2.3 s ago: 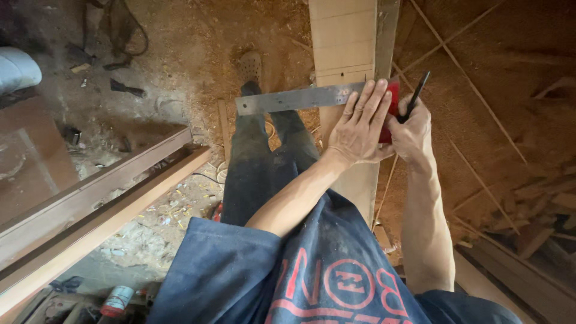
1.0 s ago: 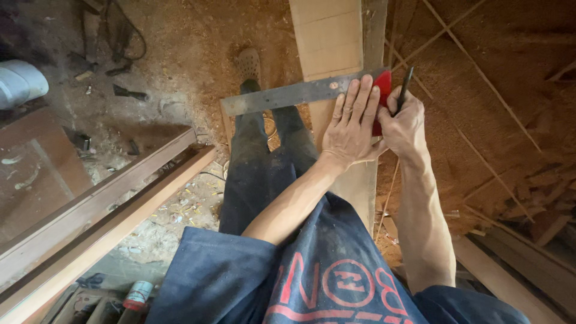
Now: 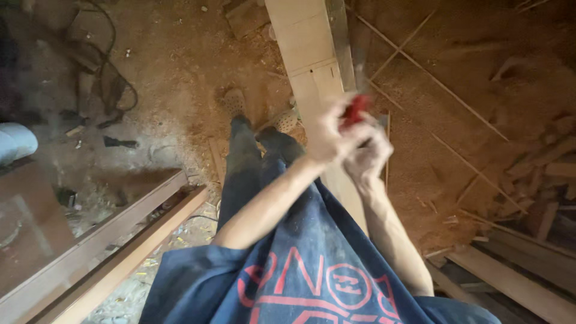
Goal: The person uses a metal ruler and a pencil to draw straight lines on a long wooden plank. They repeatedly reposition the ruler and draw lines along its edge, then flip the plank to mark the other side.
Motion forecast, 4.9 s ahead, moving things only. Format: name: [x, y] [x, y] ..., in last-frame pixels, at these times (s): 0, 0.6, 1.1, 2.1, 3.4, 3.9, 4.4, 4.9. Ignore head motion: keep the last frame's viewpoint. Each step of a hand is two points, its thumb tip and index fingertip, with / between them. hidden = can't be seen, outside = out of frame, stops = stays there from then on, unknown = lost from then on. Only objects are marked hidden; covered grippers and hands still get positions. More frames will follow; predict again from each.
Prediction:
metal try square with red handle: [357, 90] [330, 70] [333, 68] [334, 67] [330, 73] [334, 65] stops
black pencil: [359, 92] [347, 109] [348, 110] [346, 111] [380, 36] [400, 77] [384, 67] [358, 60]
left hand: [362, 128]/[351, 99] [294, 91]/[283, 91] [295, 91]/[289, 92] [299, 95]/[279, 88] [300, 97]/[289, 92] [298, 90]/[281, 87] stops
right hand: [345, 141]/[352, 130] [319, 118]/[337, 128] [319, 116]/[336, 128] [318, 115]/[329, 125] [355, 38]/[355, 41] [389, 66]/[383, 73] [373, 56]/[368, 61] [345, 54]/[342, 57]

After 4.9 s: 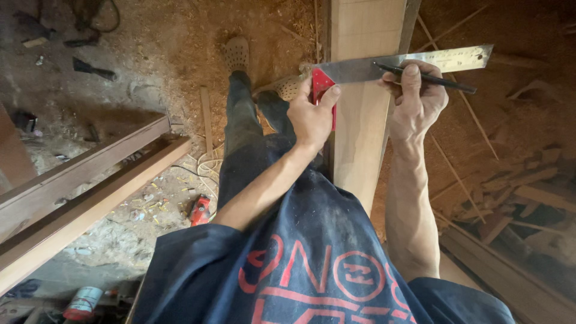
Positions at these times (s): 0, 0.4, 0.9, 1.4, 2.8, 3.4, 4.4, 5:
metal try square with red handle: [383, 69] [390, 65] [392, 65] [391, 65] [387, 84] [397, 204] outside outside
black pencil: [425, 77] [424, 80] [419, 87] [439, 79] hidden [401, 206] outside [373, 131]
left hand: [338, 87]/[320, 77] [336, 88]/[324, 77] [336, 88]/[323, 78] [335, 88]/[324, 83] [356, 105]/[342, 98] [346, 226]/[369, 212] outside [357, 135]/[370, 133]
right hand: [414, 66]/[405, 66] [413, 69]/[406, 69] [413, 78]/[403, 78] [433, 67]/[423, 70] [509, 111]/[491, 110] [403, 195]/[391, 192] outside [373, 116]/[351, 116]

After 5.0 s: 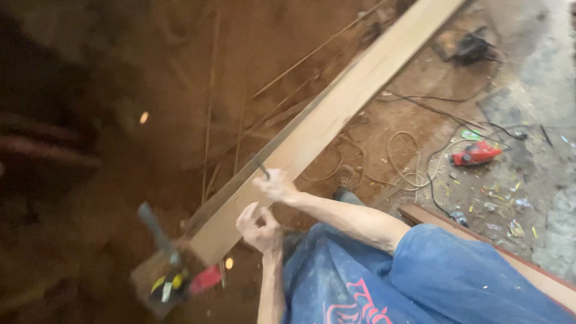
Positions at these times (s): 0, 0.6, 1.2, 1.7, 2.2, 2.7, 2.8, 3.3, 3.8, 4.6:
black pencil: [263, 169] [402, 64] [391, 17] [400, 44] [429, 20] [523, 62] [539, 89] [534, 249] outside outside
long pale wooden plank: [337, 108] [347, 93] [353, 80] [365, 81] [393, 48] [356, 124] stops
long greyish wooden plank with dark edge stripe: [484, 305] [484, 305] [484, 305] [484, 305] [484, 305] [484, 305] [484, 305] [484, 305] [484, 305] outside
left hand: [262, 207]/[256, 204] [363, 115]/[352, 70] [362, 79]/[371, 39] [374, 80]/[370, 59] [409, 63]/[397, 34] [488, 85]/[479, 82] [478, 104]/[469, 100] [451, 174]/[448, 169] [486, 227]/[486, 224] outside
right hand: [256, 181]/[266, 187] [392, 81]/[405, 80] [390, 39]/[401, 13] [414, 43]/[407, 33] [432, 38]/[430, 15] [519, 60]/[514, 75] [533, 87]/[526, 102] [531, 235]/[511, 233] outside/[567, 307] outside

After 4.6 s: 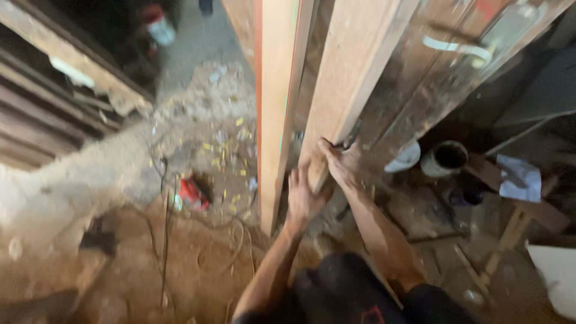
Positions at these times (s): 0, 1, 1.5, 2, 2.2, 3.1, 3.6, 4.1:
black pencil: [347, 142] [199, 210] [196, 206] [193, 203] [192, 202] [212, 224] outside outside
long greyish wooden plank with dark edge stripe: [353, 72] [191, 239] [212, 255] [192, 260] [194, 231] [167, 230] outside outside
left hand: [328, 190]/[307, 164] [191, 252]/[172, 238] [177, 257]/[185, 255] [175, 272]/[161, 272] [191, 245]/[171, 261] [212, 288]/[199, 294] outside outside
right hand: [323, 142]/[339, 136] [198, 243]/[205, 218] [183, 273]/[192, 243] [187, 247]/[190, 231] [195, 216]/[190, 214] [216, 231]/[212, 230] outside outside

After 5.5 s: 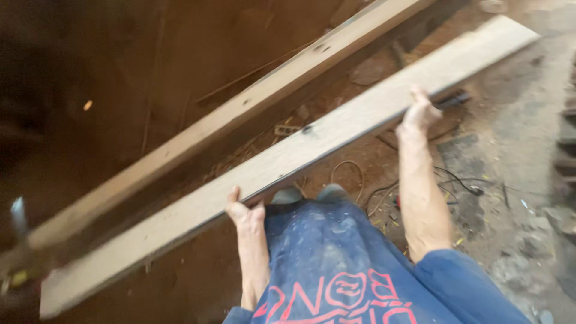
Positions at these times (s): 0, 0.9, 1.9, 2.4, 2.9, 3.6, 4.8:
black pencil: [448, 101] [451, 18] [445, 18] [458, 14] [392, 44] [303, 84] hidden
long pale wooden plank: [248, 103] [248, 103] [248, 103] [248, 103] [285, 103] [255, 115] [297, 94]
long greyish wooden plank with dark edge stripe: [301, 148] [322, 109] [322, 108] [328, 101] [303, 114] [275, 125] [303, 105]
left hand: [234, 187]/[237, 181] [263, 126]/[263, 129] [259, 127]/[258, 135] [289, 104]/[287, 115] [300, 113]/[271, 72] [275, 133]/[254, 85] [272, 121]/[257, 80]
right hand: [414, 88]/[421, 86] [418, 13]/[431, 31] [408, 18]/[431, 28] [438, 11]/[438, 25] [398, 21]/[413, 32] [317, 102]/[310, 72] [336, 74]/[324, 55]

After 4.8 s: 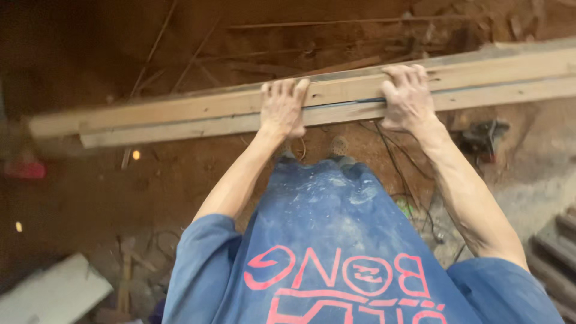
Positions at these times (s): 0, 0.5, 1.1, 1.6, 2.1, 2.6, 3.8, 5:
black pencil: hidden [317, 100] [175, 136] [150, 136] [152, 133] [153, 134] [204, 111] [178, 115]
long pale wooden plank: [337, 88] [292, 83] [218, 107] [190, 108] [187, 107] [189, 107] [274, 95] [234, 100]
long greyish wooden plank with dark edge stripe: [337, 113] [307, 102] [250, 120] [250, 120] [250, 120] [250, 120] [299, 120] [276, 114]
left hand: [298, 129]/[304, 82] [279, 128]/[270, 100] [87, 141]/[75, 142] [57, 120]/[45, 116] [76, 120]/[55, 116] [76, 121]/[57, 115] [204, 131]/[202, 90] [164, 134]/[127, 123]
right hand: [387, 116]/[388, 92] [325, 119]/[333, 94] [179, 142]/[181, 124] [154, 141]/[156, 127] [154, 142]/[158, 125] [155, 142]/[159, 124] [207, 105]/[214, 98] [171, 110]/[177, 106]

